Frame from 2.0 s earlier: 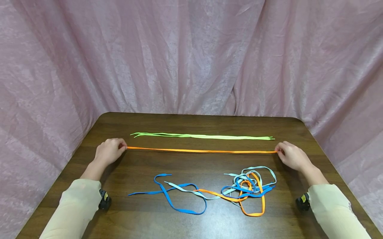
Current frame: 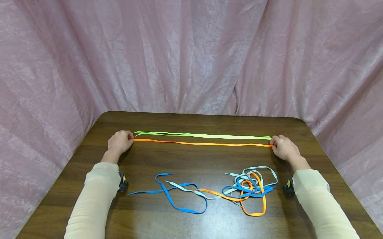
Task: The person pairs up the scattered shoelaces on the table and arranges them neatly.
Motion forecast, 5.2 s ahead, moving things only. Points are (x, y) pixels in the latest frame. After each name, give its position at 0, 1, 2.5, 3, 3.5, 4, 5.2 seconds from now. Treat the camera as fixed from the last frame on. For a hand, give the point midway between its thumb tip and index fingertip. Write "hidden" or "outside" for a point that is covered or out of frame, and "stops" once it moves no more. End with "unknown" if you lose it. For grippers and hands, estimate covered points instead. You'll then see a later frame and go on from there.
orange shoelace: (249, 193) (249, 193) (249, 193) (249, 193) (239, 199) (228, 195) (229, 184)
left hand: (132, 140) (145, 139) (202, 172) (207, 185) (204, 185) (206, 181) (189, 170)
right hand: (271, 146) (266, 148) (243, 164) (236, 174) (228, 183) (225, 189) (228, 186)

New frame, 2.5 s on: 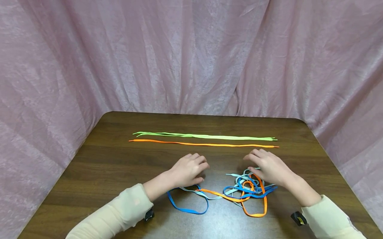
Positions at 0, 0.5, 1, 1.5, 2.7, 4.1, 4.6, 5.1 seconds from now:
orange shoelace: (250, 193) (250, 193) (240, 200) (229, 195) (230, 185) (214, 168) (208, 165) (204, 162)
left hand: (203, 173) (208, 185) (205, 185) (207, 181) (190, 170) (142, 157) (132, 156) (126, 154)
right hand: (244, 165) (237, 175) (229, 184) (226, 189) (229, 186) (252, 176) (260, 172) (267, 169)

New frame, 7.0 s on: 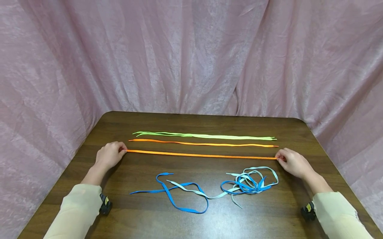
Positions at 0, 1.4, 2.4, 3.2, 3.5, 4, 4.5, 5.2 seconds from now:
orange shoelace: (202, 155) (203, 146) stops
pale mint shoelace: (253, 174) (253, 174) (253, 174) (253, 174) (253, 174) (253, 174) (243, 176) (245, 173)
left hand: (125, 150) (131, 141) (132, 140) (144, 143) (151, 147) (161, 153) (168, 159) (185, 165)
right hand: (275, 158) (273, 148) (272, 149) (265, 151) (259, 155) (246, 167) (241, 173) (245, 161)

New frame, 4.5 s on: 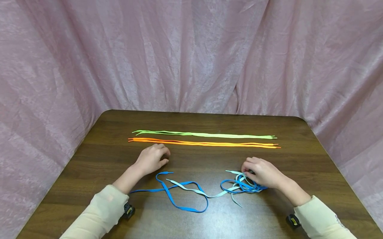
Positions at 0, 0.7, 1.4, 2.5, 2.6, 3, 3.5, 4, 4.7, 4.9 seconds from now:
pale mint shoelace: (244, 176) (245, 172) (251, 170) (250, 172) (250, 172) (251, 173) (249, 171) (249, 168) (239, 170) (234, 170)
blue shoelace: (245, 187) (245, 187) (245, 187) (245, 187) (245, 187) (245, 187) (245, 187) (249, 178) stops
left hand: (167, 158) (184, 164) (205, 164) (229, 168) (229, 169) (225, 169) (213, 173) (194, 165) (162, 163) (156, 163)
right hand: (241, 172) (245, 160) (264, 147) (270, 149) (270, 149) (269, 149) (275, 147) (291, 148) (305, 147) (306, 150)

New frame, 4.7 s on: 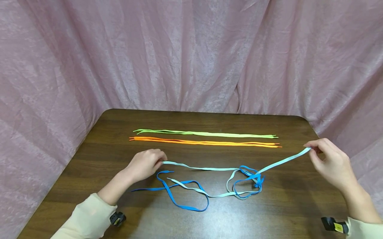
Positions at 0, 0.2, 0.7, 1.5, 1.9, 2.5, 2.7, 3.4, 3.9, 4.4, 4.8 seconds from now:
pale mint shoelace: (239, 170) (235, 169) (227, 165) (216, 161) (213, 159) (210, 153) (210, 149) (208, 150) stops
left hand: (163, 162) (156, 162) (144, 161) (134, 157) (130, 154) (131, 148) (132, 144) (133, 145) stops
right hand: (306, 147) (308, 150) (307, 158) (297, 163) (293, 163) (286, 154) (284, 151) (279, 152) (280, 155) stops

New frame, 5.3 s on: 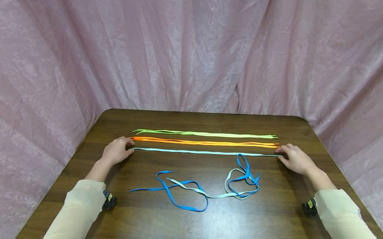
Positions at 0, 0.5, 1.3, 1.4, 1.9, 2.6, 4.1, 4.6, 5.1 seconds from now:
pale mint shoelace: (218, 197) (218, 197) (218, 197) (218, 197) (218, 197) (218, 196) (218, 182) (217, 178) (217, 175)
blue shoelace: (176, 205) (176, 205) (176, 205) (176, 205) (176, 205) (176, 205) (180, 197) (173, 195) (167, 193)
left hand: (133, 147) (148, 152) (170, 172) (173, 175) (175, 180) (172, 180) (163, 169) (154, 165) (146, 162)
right hand: (275, 155) (265, 155) (250, 157) (248, 158) (239, 164) (227, 177) (231, 186) (241, 185) (249, 185)

